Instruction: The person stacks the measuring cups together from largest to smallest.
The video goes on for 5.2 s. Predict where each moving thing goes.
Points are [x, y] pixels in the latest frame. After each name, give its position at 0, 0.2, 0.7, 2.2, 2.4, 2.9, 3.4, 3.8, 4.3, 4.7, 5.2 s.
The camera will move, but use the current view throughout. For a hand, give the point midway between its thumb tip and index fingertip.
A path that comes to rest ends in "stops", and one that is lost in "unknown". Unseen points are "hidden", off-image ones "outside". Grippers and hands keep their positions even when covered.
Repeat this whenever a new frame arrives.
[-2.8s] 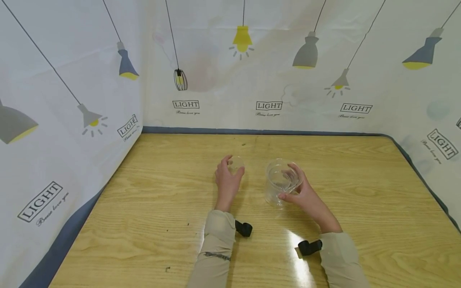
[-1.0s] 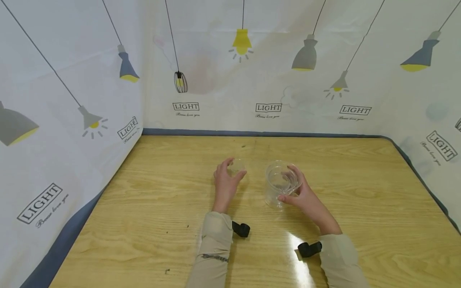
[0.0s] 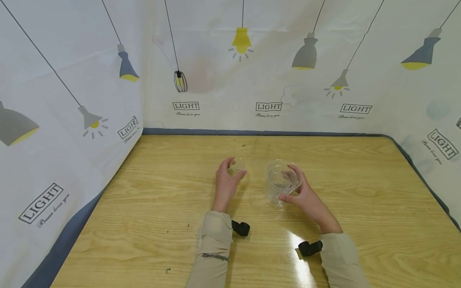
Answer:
small clear measuring cup: [236, 167] [237, 167] [239, 168] [244, 170] [245, 169] [245, 168] [247, 166] [251, 166] [255, 166] stops
left hand: [239, 162] [239, 163] [241, 163] [248, 165] [249, 164] [250, 163] [252, 161] [256, 162] [260, 162] stops

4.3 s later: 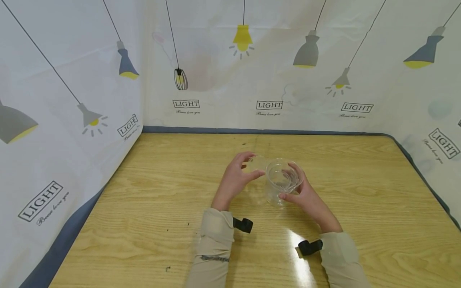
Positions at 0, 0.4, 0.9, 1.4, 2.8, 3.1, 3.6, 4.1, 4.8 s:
small clear measuring cup: [255, 165] [255, 164] [254, 162] [256, 160] [257, 157] [258, 157] [262, 157] [266, 161] [270, 164]
left hand: [260, 161] [260, 160] [259, 158] [259, 157] [261, 153] [261, 153] [265, 154] [269, 157] [272, 160]

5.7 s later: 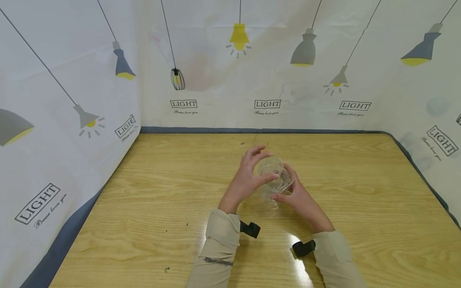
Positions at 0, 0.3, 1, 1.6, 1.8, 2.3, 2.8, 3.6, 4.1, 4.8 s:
small clear measuring cup: [269, 167] [270, 169] [270, 171] [271, 173] [271, 173] [271, 173] [271, 175] stops

